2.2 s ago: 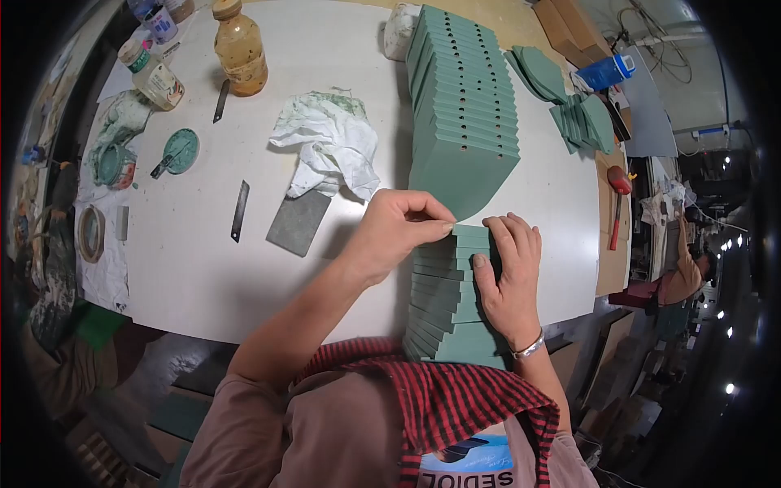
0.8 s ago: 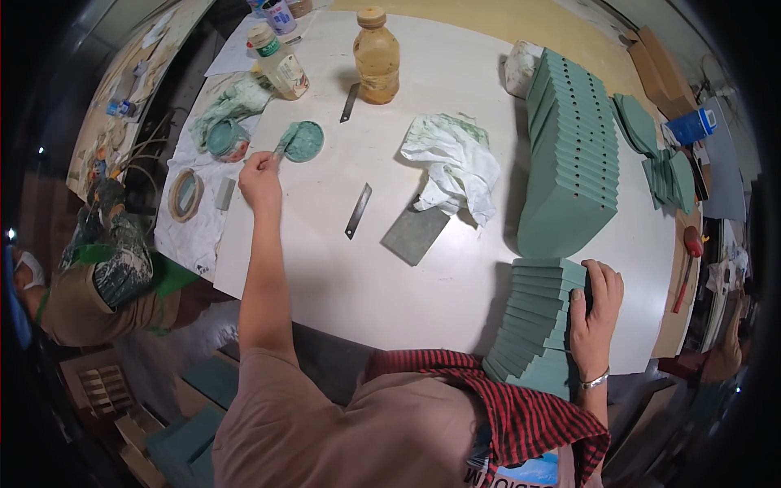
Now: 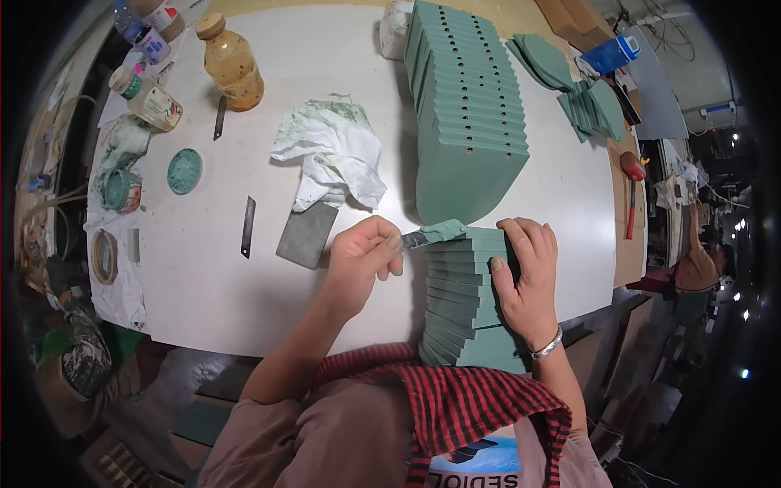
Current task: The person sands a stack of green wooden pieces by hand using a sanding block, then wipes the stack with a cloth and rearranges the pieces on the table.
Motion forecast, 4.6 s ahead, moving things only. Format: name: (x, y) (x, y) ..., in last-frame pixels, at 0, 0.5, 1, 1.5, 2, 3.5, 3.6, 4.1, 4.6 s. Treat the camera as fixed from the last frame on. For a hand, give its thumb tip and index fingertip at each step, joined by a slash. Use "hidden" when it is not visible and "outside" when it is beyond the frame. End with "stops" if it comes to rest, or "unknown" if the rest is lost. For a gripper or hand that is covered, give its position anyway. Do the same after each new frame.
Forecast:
metal blade coated with green putty: (427, 235) (426, 229) (428, 229) (424, 228) (423, 214) stops
left hand: (397, 236)/(398, 245) (393, 233)/(393, 243) (394, 232)/(394, 239) (381, 225)/(396, 214) (391, 194)/(401, 191) (394, 199)/(403, 194) (392, 197)/(401, 193) stops

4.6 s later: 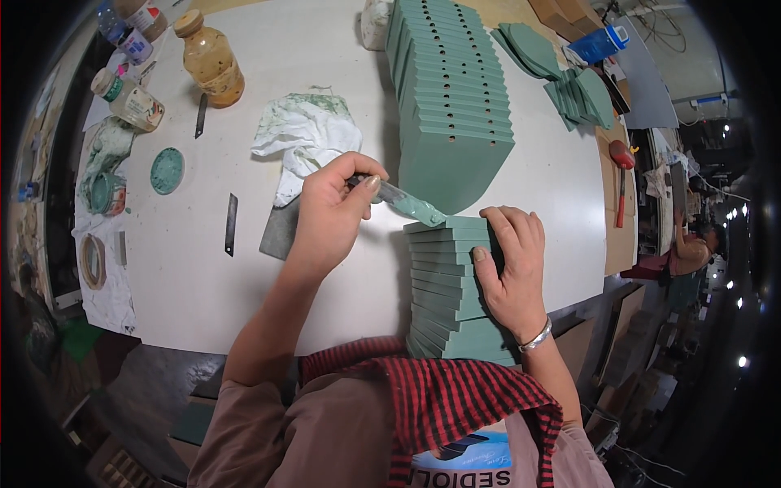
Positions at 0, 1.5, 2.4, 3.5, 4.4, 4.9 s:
stack of green wooden pieces: (458, 290) (458, 290) (458, 290) (466, 258) (463, 237) (462, 241)
metal blade coated with green putty: (403, 200) (402, 198) (155, 194) stops
left hand: (373, 181)/(384, 179) (375, 180)/(383, 178) (147, 196)/(146, 191) (404, 344)/(409, 257) (427, 331)/(401, 252) (395, 236)/(366, 178)

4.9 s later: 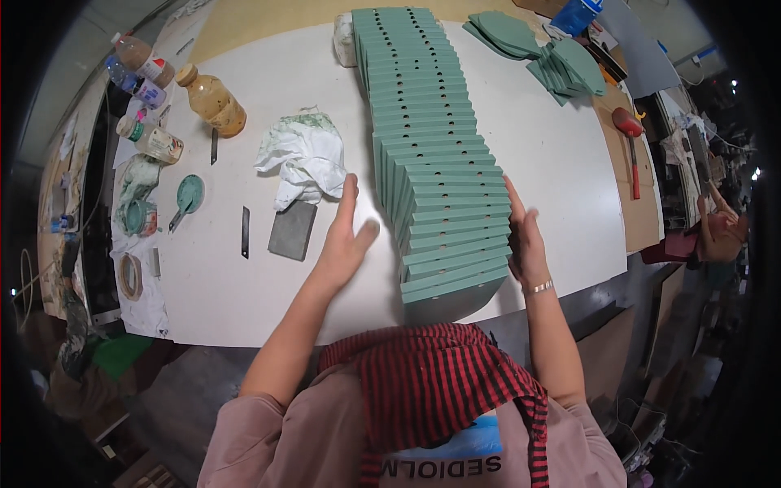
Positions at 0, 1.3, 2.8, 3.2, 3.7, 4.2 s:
stack of green wooden pieces: (449, 224) (436, 206) (433, 175) stops
white cloth with green stains: (303, 156) (303, 156) (322, 54) (393, 32) (317, 6) (428, 19)
left hand: (379, 224)/(353, 179) (425, 303)/(382, 228) (311, 96)/(337, 60) (377, 52)/(399, 41) (321, 18)/(334, 2) (427, 28)/(437, 28)
right hand: (534, 202)/(503, 180) (494, 240)/(468, 222) (433, 133)/(449, 82) (436, 139)/(451, 87) (431, 142)/(446, 87) (429, 138)/(444, 85)

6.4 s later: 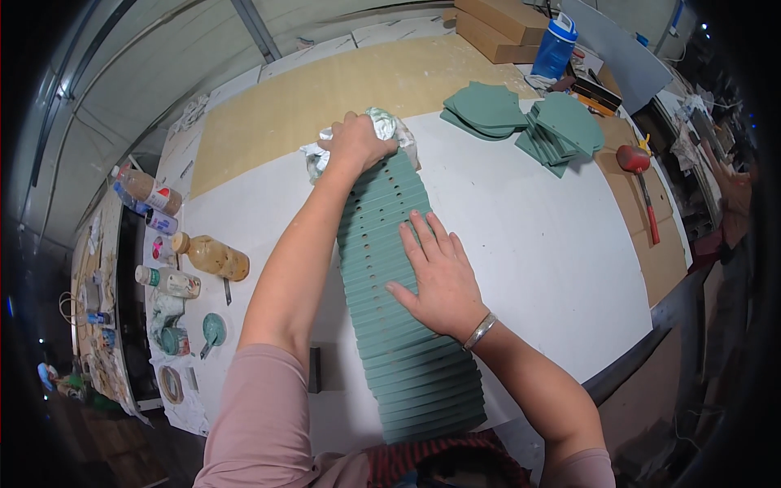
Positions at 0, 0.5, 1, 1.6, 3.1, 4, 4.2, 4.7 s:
stack of green wooden pieces: (412, 329) (412, 329) (412, 329) (412, 329) (410, 334) (409, 344) (413, 346) (430, 344)
white cloth with green stains: (370, 132) (368, 130) (296, 147) (370, 172) (267, 260) stops
small bunch of rounded green wooden pieces: hidden hidden hidden hidden (374, 229) (374, 229) (374, 229) (387, 221)
left hand: (386, 148)/(365, 133) (380, 150)/(366, 138) (294, 168)/(283, 159) (345, 186)/(375, 176) (352, 265)/(345, 232) (355, 268)/(349, 250) (345, 266)/(347, 256) (365, 240)/(366, 212)

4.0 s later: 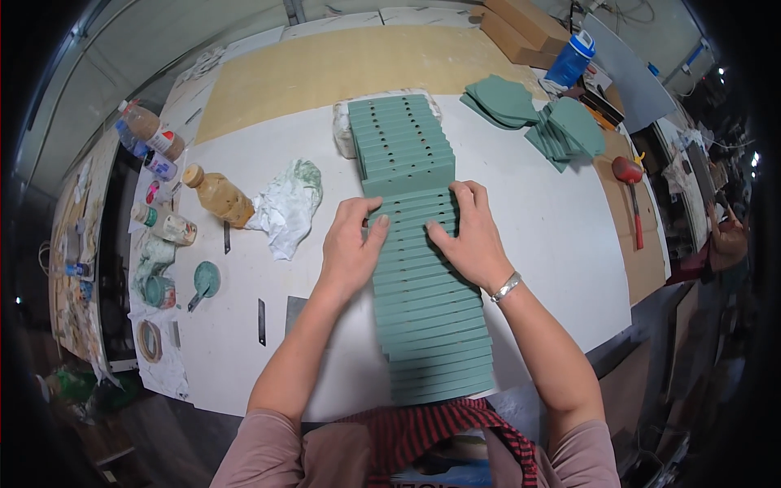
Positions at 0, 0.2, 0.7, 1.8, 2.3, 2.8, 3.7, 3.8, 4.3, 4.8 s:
stack of green wooden pieces: (430, 295) (433, 298) (446, 299) (441, 300) (440, 303) (444, 303) (440, 305) (441, 304) (437, 300) (434, 290)
small bunch of rounded green wooden pieces: (410, 183) (410, 183) (421, 177) (219, 282) (209, 297) (211, 294) (419, 164) (429, 176) (419, 188) (413, 186)
left hand: (384, 217)/(377, 202) (373, 215)/(373, 208) (390, 196)/(397, 168) (248, 259)/(262, 239) (262, 261)/(265, 256) (257, 262)/(267, 254) (393, 156)/(388, 130) (404, 175)/(402, 150) (371, 183)/(362, 157) (379, 207)/(384, 191)
right hand: (431, 229)/(452, 182) (426, 231)/(448, 189) (450, 238)/(468, 200) (462, 237)/(473, 200) (459, 241)/(470, 202) (458, 239)/(470, 200) (445, 242)/(461, 204) (444, 242)/(460, 203) (439, 239)/(455, 193) (445, 199)/(453, 176)

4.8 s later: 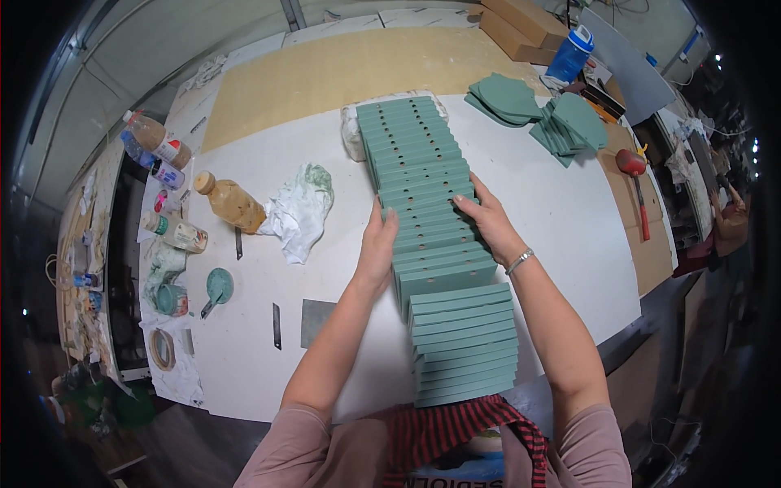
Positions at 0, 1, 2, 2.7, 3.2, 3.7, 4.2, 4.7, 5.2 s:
stack of green wooden pieces: (449, 287) (451, 296) (453, 315) (453, 317) (453, 319) (452, 321) (455, 324) (461, 311) (472, 297)
small bunch of rounded green wooden pieces: (422, 185) (435, 202) stops
left hand: (391, 207)/(395, 191) (381, 245)/(399, 228) (401, 355)/(382, 309) (414, 317)/(394, 276) (409, 328)/(394, 284) (443, 388)/(400, 325) (437, 386)/(402, 325) (448, 377)/(410, 321) (428, 267)/(411, 245)
right hand: (456, 197)/(462, 175) (498, 221)/(469, 222) (531, 304)/(510, 282) (500, 248)/(473, 245) (505, 252)/(475, 249) (471, 372)/(489, 309) (470, 375)/(493, 309) (483, 368)/(496, 314) (503, 356)/(505, 318)

